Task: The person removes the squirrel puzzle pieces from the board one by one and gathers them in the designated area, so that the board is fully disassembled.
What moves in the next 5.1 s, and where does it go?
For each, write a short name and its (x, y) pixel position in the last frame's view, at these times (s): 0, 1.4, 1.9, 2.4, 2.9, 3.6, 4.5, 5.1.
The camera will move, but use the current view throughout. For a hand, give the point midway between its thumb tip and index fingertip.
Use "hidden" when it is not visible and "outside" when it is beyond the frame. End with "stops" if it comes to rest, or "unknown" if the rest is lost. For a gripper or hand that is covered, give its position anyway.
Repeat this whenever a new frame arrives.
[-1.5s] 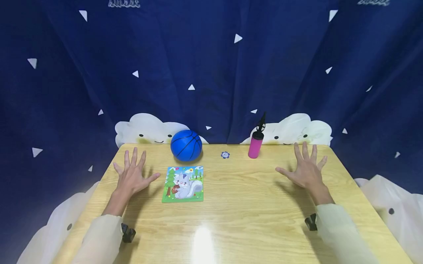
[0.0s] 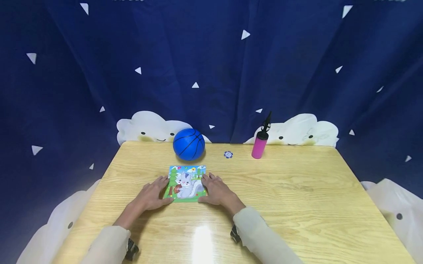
squirrel puzzle board: (186, 183) (218, 196) (224, 199) stops
left hand: (173, 188) (201, 202) (207, 205) (220, 206) (231, 207) (231, 208) unknown
right hand: (202, 189) (235, 204) (241, 207) (243, 199) (240, 187) (238, 187) (236, 187) (246, 180)

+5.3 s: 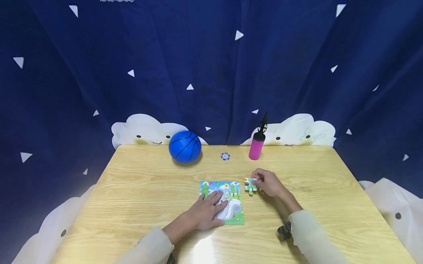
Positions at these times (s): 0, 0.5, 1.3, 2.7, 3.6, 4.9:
puzzle piece with sun and small trees: (251, 185) (275, 186) (286, 189) stops
puzzle piece with blue sky and squirrel ear: hidden hidden hidden (222, 187) (222, 186) (266, 188)
left hand: (228, 210) (229, 211) (229, 211) (218, 211) stops
right hand: (254, 179) (278, 180) (289, 184) (226, 186) (226, 185) (273, 185)

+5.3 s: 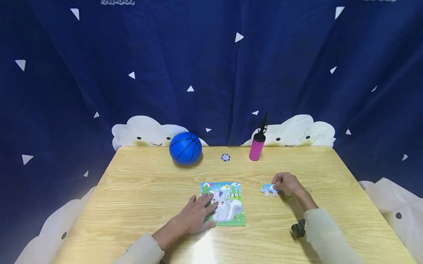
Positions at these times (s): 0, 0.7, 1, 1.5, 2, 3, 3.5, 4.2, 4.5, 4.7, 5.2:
puzzle piece with green treetop: hidden hidden (208, 190) (208, 190) (208, 190) (230, 185) (250, 188) (254, 190) stops
right hand: (275, 186) (253, 180) (232, 183) (216, 189) (215, 187) (236, 180) (256, 182) (259, 185) (253, 184) (246, 189) (237, 198)

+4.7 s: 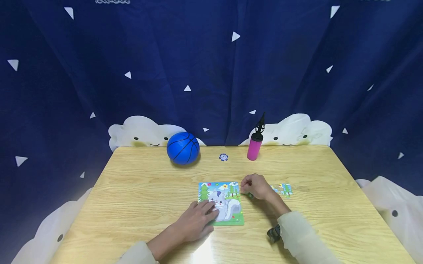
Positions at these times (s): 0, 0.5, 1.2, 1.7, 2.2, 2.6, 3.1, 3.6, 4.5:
puzzle piece with squirrel tail: (233, 203) (233, 203) (233, 203) (233, 203) (232, 204) (232, 203) (232, 199) (260, 195) (291, 208)
right hand: (243, 188) (235, 198) (235, 198) (236, 196) (237, 197) (236, 196) (239, 191) (266, 188) (296, 202)

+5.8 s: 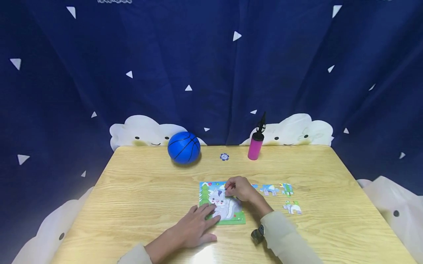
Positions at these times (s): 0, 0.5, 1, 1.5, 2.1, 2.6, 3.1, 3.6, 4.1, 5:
puzzle piece with squirrel face: (221, 201) (221, 202) (221, 202) (222, 200) (251, 200) (270, 206) (274, 209) stops
right hand: (228, 192) (220, 194) (222, 194) (224, 190) (253, 189) (271, 195) (273, 199) (268, 193) (234, 191) (214, 199)

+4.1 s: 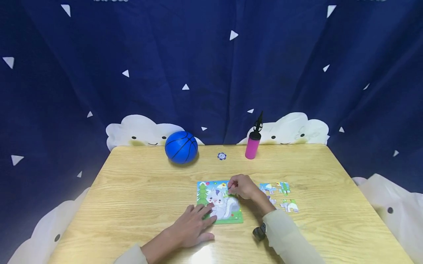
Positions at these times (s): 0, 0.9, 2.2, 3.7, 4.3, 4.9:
puzzle piece with tree and acorn: (204, 200) (204, 202) (209, 199) (253, 206) (255, 204) (257, 202)
left hand: (218, 226) (213, 229) (213, 229) (215, 228) (223, 230) (224, 234)
right hand: (231, 190) (212, 198) (217, 192) (259, 201) (239, 205) (232, 206)

